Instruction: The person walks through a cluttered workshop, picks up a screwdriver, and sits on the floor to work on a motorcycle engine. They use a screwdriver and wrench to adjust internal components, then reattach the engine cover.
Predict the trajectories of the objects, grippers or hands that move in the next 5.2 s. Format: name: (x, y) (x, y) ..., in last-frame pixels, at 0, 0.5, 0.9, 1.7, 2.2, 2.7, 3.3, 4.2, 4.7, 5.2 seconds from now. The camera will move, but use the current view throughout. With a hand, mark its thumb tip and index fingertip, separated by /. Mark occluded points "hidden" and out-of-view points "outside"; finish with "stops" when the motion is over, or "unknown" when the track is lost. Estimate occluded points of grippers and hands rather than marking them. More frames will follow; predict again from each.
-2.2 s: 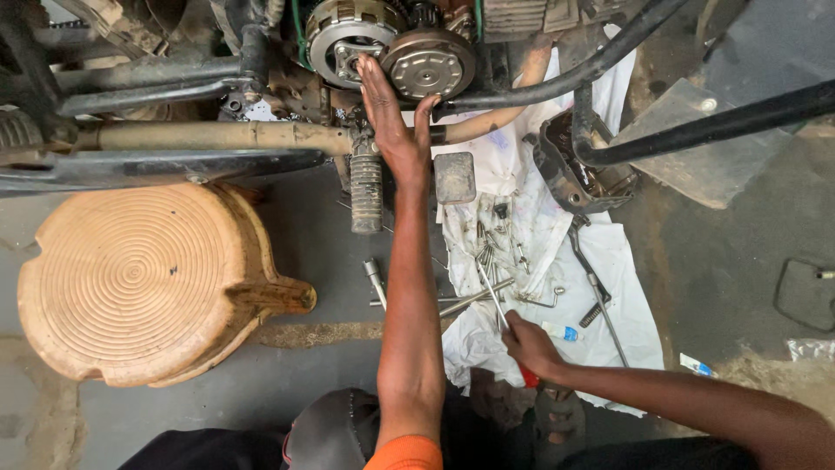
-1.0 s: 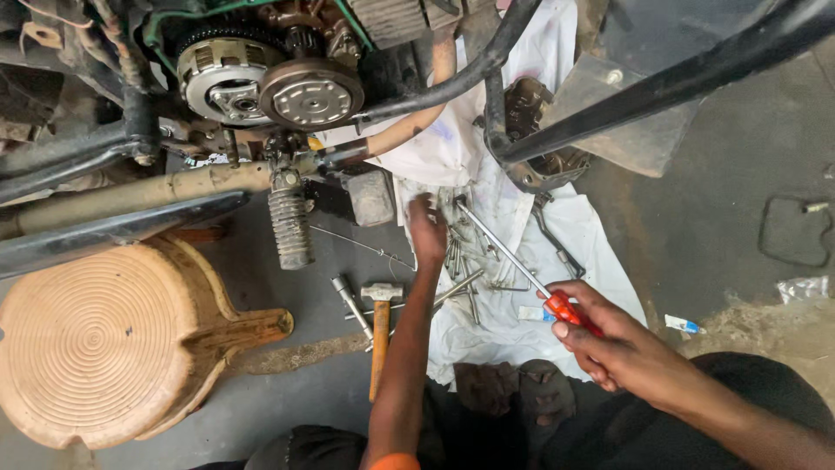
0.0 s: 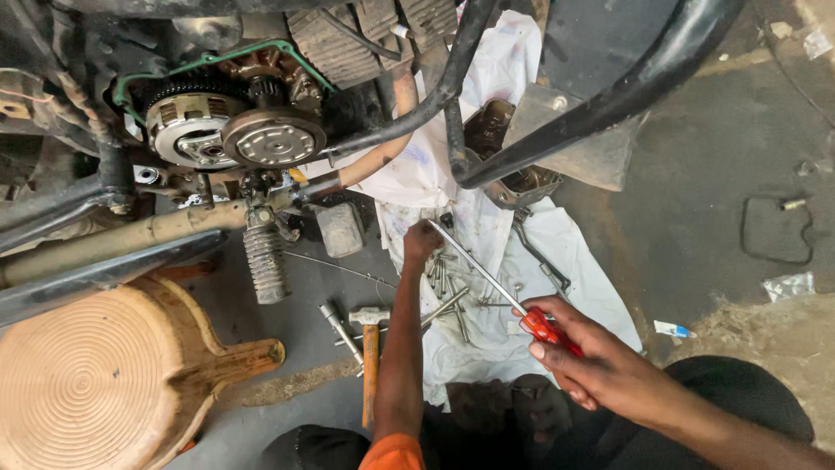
red-handled screwdriver: (532, 321) (531, 323) (525, 338) (475, 370) (453, 370) (434, 349) (373, 270) (375, 270) (381, 269) (375, 264)
left hand: (445, 225)/(441, 221) (441, 230)/(442, 231) (463, 223)/(469, 221) (384, 245)/(398, 243) (362, 239)/(383, 234) (358, 227)/(378, 228) (342, 156)/(362, 157) (347, 173)/(362, 176) (348, 164)/(363, 169) (339, 144)/(362, 155)
right hand: (532, 344)/(515, 314) (529, 349)/(519, 319) (528, 358)/(515, 332) (472, 395)/(475, 359) (452, 395)/(457, 357) (435, 365)/(431, 333) (367, 286)/(372, 255) (378, 288)/(378, 272) (389, 287)/(389, 286) (389, 280)/(359, 299)

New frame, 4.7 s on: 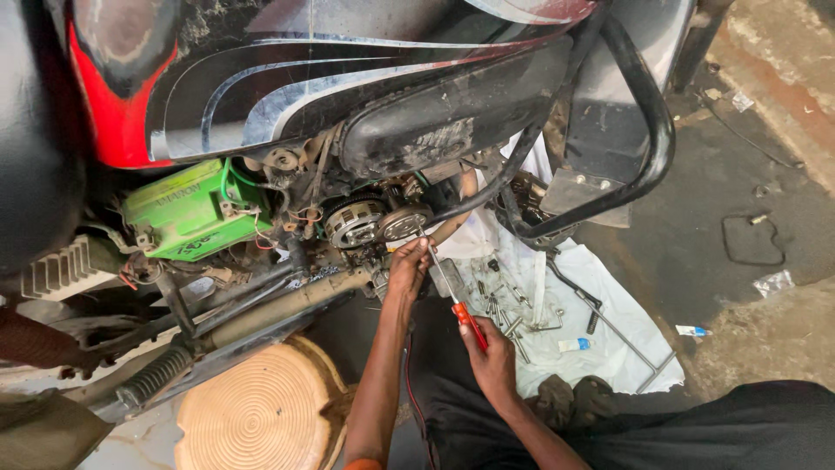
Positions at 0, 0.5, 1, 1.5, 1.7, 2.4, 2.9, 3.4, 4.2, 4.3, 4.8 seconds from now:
red-handled screwdriver: (459, 309) (460, 304) (454, 299) (452, 297) (446, 302) (450, 321) (434, 310) (428, 313) (433, 310) (432, 312) (432, 318)
left hand: (427, 235)/(436, 237) (422, 223)/(437, 228) (398, 254)/(401, 245) (384, 249)/(391, 247) (386, 246)/(396, 244) (379, 242)/(391, 242) (384, 232)/(398, 233) (395, 253)/(408, 252) (401, 256)/(406, 254) (400, 257)/(406, 255) (403, 267)/(409, 266)
right hand: (470, 321)/(465, 322) (472, 315)/(453, 332) (460, 307)/(446, 320) (459, 304)/(455, 318) (456, 309)/(444, 325) (452, 331)/(449, 330) (437, 319)/(429, 322) (437, 318)/(420, 326) (433, 328)/(443, 300) (432, 329)/(437, 301) (441, 321)/(425, 315)

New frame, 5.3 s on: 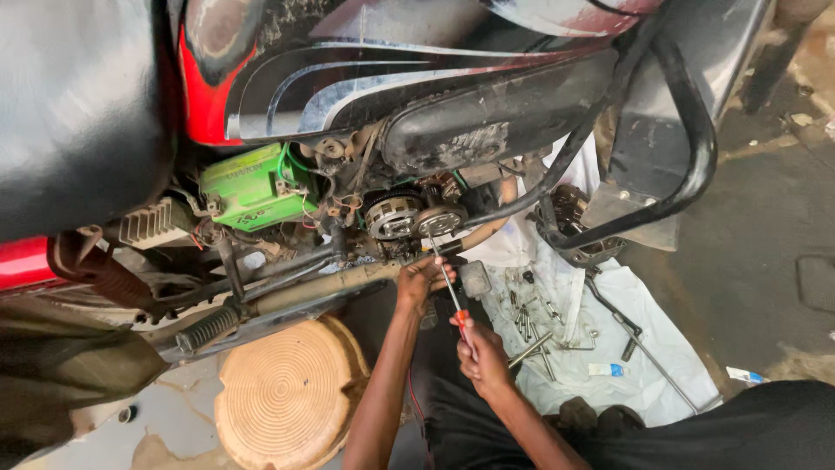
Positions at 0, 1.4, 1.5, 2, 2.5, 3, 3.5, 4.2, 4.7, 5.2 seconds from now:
red-handled screwdriver: (462, 316) (480, 325) (476, 324) (474, 317) (470, 316) (469, 315) (471, 315) stops
right hand: (470, 321)/(458, 317) (488, 331)/(479, 318) (493, 329)/(474, 321) (481, 329)/(482, 309) (475, 334)/(479, 312) (477, 327)/(469, 315) (477, 325)/(459, 318) (483, 332)/(470, 321) (469, 334)/(477, 310) (485, 326)/(463, 317)

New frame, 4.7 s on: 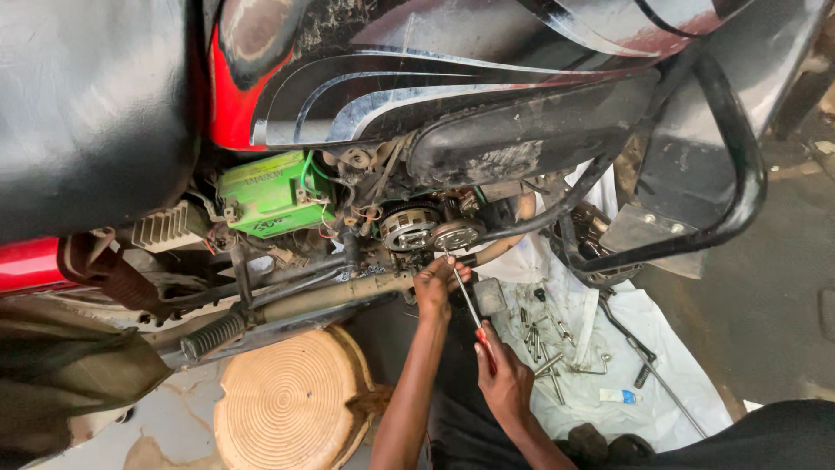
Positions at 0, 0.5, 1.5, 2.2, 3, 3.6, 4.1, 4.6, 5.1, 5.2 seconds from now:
red-handled screwdriver: (481, 333) (482, 336) (504, 335) (483, 335) (489, 335) (481, 336) (475, 336) (483, 344) (500, 344) (501, 343)
left hand: (452, 260)/(456, 259) (450, 261)/(456, 261) (440, 260)/(459, 259) (443, 264)/(461, 264) (452, 264)/(469, 267) (452, 269)/(463, 263) (449, 270)/(460, 264) (442, 262)/(457, 258) (431, 262)/(448, 261) (431, 262)/(447, 260)
right hand: (479, 349)/(488, 325) (495, 341)/(473, 331) (510, 347)/(501, 325) (498, 344)/(475, 337) (506, 344)/(478, 344) (497, 332)/(473, 341) (490, 334)/(461, 345) (496, 344)/(468, 356) (505, 347)/(493, 352) (504, 347)/(495, 350)

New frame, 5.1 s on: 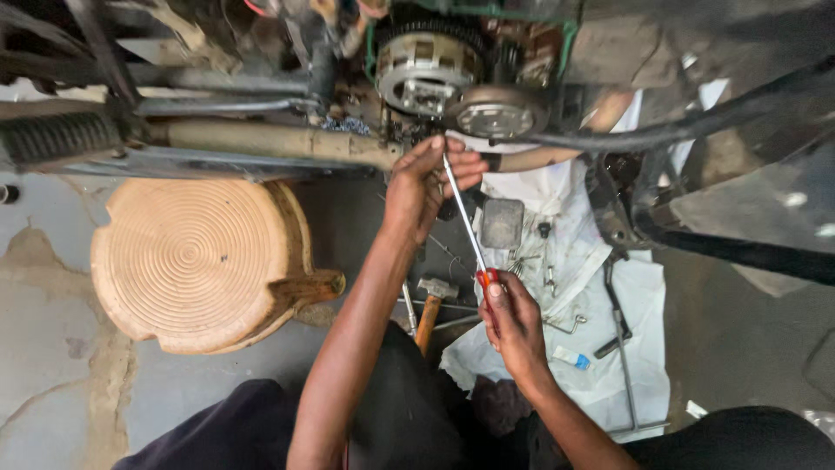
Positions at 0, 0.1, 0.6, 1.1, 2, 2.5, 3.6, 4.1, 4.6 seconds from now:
red-handled screwdriver: (487, 277) (488, 276) (467, 266) (466, 257) (439, 234) (439, 232) (436, 237) (448, 263) (461, 257)
left hand: (438, 140)/(462, 148) (438, 140)/(461, 147) (426, 132)/(445, 137) (445, 122)/(469, 130) (452, 140)/(462, 145) (448, 141)/(455, 144) (445, 140)/(454, 150) (456, 166)/(463, 184) (460, 165)/(469, 181)
right hand: (493, 285)/(473, 282) (492, 284)/(476, 280) (480, 273)/(463, 270) (467, 260)/(461, 252) (449, 248)/(438, 246) (454, 241)/(421, 237) (442, 249)/(427, 241) (445, 277)/(459, 252) (472, 269)/(456, 256)

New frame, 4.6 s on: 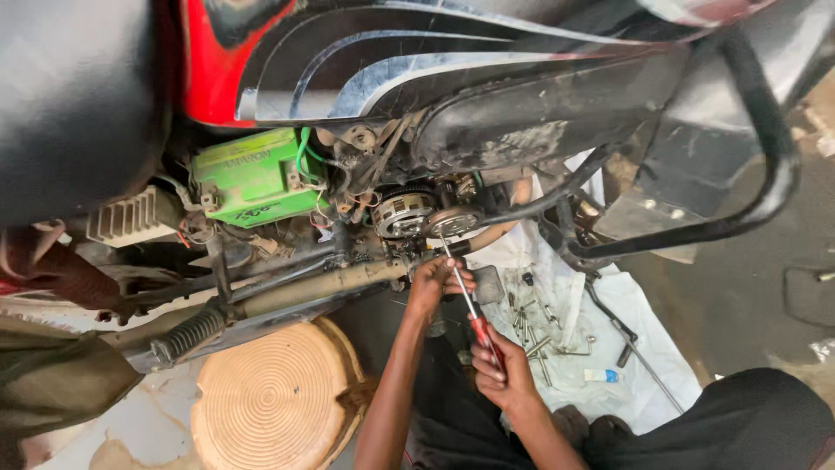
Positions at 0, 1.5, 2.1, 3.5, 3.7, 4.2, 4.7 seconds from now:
red-handled screwdriver: (478, 324) (464, 315) (464, 315) (453, 303) (448, 304) (449, 304) (448, 315)
left hand: (450, 258)/(460, 266) (444, 243)/(452, 250) (441, 240)/(450, 245) (394, 278)/(402, 265) (388, 280)/(400, 275) (400, 277)/(405, 277) (392, 246)/(398, 248)
right hand: (489, 330)/(473, 324) (474, 329)/(458, 328) (473, 329)/(448, 329) (463, 307)/(444, 323) (456, 306)/(443, 323) (455, 306)/(438, 324) (461, 325)/(441, 334)

